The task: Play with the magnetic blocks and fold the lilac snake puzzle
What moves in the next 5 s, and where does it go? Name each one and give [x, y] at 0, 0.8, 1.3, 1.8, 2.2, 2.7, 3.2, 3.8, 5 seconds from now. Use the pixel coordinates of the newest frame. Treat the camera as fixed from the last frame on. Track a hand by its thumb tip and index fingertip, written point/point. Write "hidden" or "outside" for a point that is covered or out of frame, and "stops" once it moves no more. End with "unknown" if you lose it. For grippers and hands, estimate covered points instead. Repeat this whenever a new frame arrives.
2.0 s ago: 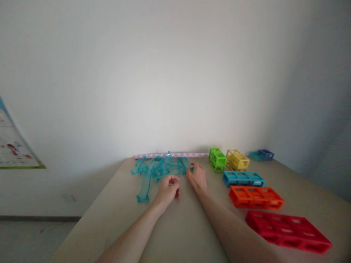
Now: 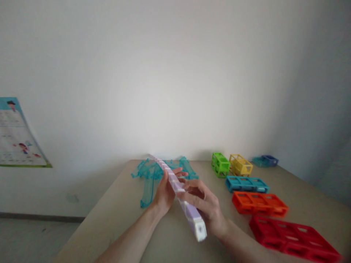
lilac snake puzzle: [173, 179] [172, 165] [182, 156] [223, 134] [215, 146] [212, 143] [209, 152] [248, 166] [217, 160]
left hand: [167, 169]/[180, 171] [167, 169]/[180, 176] [177, 174]/[190, 180] [196, 191]/[198, 193] [196, 188]/[199, 198] [199, 194]/[198, 198] [194, 192]/[196, 197] [191, 184]/[197, 192] [197, 195]/[198, 190]
right hand: [186, 202]/[179, 196] [174, 212]/[178, 208] [185, 193]/[182, 193] [198, 180]/[194, 172] [198, 179]/[193, 176] [196, 179]/[192, 177] [194, 182]/[191, 179] [194, 179]/[192, 179] [200, 176]/[195, 178]

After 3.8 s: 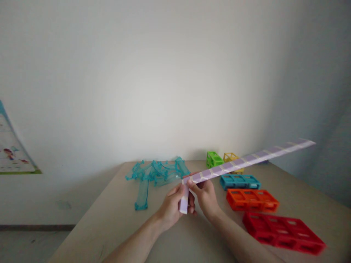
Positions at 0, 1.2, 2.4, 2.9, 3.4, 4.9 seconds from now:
lilac snake puzzle: [239, 163] [208, 159] [239, 175] [250, 176] [246, 161] [228, 173]
left hand: [185, 184]/[191, 191] [190, 195]/[192, 190] [186, 187]/[183, 178] [186, 185]/[187, 177] [184, 189]/[187, 177] [185, 186]/[183, 181]
right hand: [188, 178]/[186, 179] [193, 175]/[189, 177] [192, 174]/[193, 186] [195, 177]/[192, 179] [192, 174]/[193, 183] [190, 179]/[191, 179]

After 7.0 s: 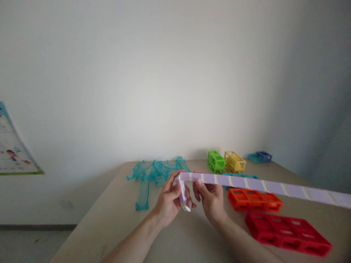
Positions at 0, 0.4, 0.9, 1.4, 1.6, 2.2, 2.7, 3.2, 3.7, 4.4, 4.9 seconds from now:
lilac snake puzzle: [247, 183] [247, 190] [245, 194] [242, 198] [245, 188] [238, 193] [224, 203] [226, 205] [246, 190] [246, 157] [237, 153]
left hand: [182, 184]/[183, 173] [183, 185]/[182, 173] [182, 182]/[187, 179] [178, 179]/[186, 186] [185, 187]/[190, 189] [184, 183]/[190, 185] [186, 184]/[185, 179] [189, 188]/[192, 180] [187, 188]/[189, 178] [187, 187]/[193, 193] [192, 197]/[200, 201]
right hand: [197, 180]/[195, 177] [194, 181]/[196, 179] [195, 181]/[195, 179] [193, 184]/[193, 180] [199, 182]/[196, 179] [194, 181]/[195, 180] [190, 183]/[195, 194] [194, 183]/[190, 182] [200, 181]/[195, 180] [200, 175]/[198, 187] [195, 178]/[195, 189]

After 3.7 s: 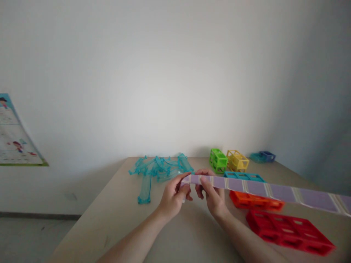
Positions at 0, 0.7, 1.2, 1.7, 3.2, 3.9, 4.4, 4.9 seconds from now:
lilac snake puzzle: [250, 188] [251, 155] [241, 151] [249, 154] [250, 196] [250, 199] [249, 169] [232, 164]
left hand: [190, 183]/[191, 174] [189, 183]/[195, 189] [194, 192]/[202, 197] [200, 195]/[199, 197] [190, 182]/[193, 185] [189, 180]/[190, 185] [190, 187]/[194, 182] [190, 186]/[194, 181]
right hand: [203, 177]/[198, 177] [203, 172]/[200, 184] [198, 174]/[197, 185] [199, 175]/[199, 186] [203, 179]/[197, 182] [195, 179]/[194, 183] [201, 171]/[200, 184] [204, 167]/[199, 183]

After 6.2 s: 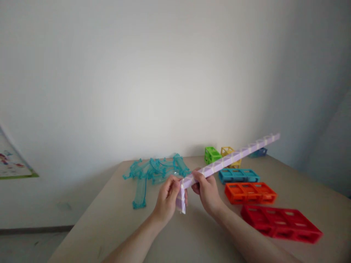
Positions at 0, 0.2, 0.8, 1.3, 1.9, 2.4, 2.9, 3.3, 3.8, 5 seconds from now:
lilac snake puzzle: [222, 163] [229, 160] [226, 162] [224, 160] [233, 157] [229, 162] [231, 162] [234, 168] [222, 190] [188, 156]
left hand: [178, 181]/[182, 189] [182, 183]/[183, 188] [184, 186]/[186, 187] [182, 182]/[182, 180] [186, 184]/[187, 181] [184, 182]/[184, 178] [186, 185]/[186, 179] [183, 182]/[184, 179] [180, 182]/[177, 176] [203, 212]/[197, 214]
right hand: [194, 172]/[196, 180] [194, 174]/[195, 178] [193, 177]/[194, 179] [190, 176]/[189, 174] [188, 174]/[188, 174] [193, 172]/[191, 174] [193, 173]/[190, 175] [187, 177]/[187, 180] [185, 183]/[181, 175] [185, 178]/[192, 185]

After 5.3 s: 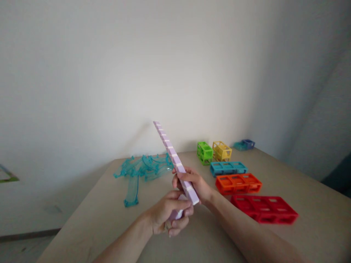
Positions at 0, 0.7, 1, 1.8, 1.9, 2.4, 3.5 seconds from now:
lilac snake puzzle: [175, 159] [194, 149] [191, 151] [197, 145] [215, 145] [214, 147] [204, 167]
left hand: [192, 203]/[194, 206] [188, 191]/[188, 187] [175, 182]/[182, 187] [181, 182]/[182, 178] [179, 180]/[175, 171] [174, 177]/[176, 177] [175, 182]/[173, 176]
right hand: [178, 175]/[174, 174] [187, 161]/[186, 161] [188, 166]/[184, 159] [183, 168]/[184, 162] [181, 170]/[186, 162] [181, 170]/[185, 166] [181, 167]/[179, 175]

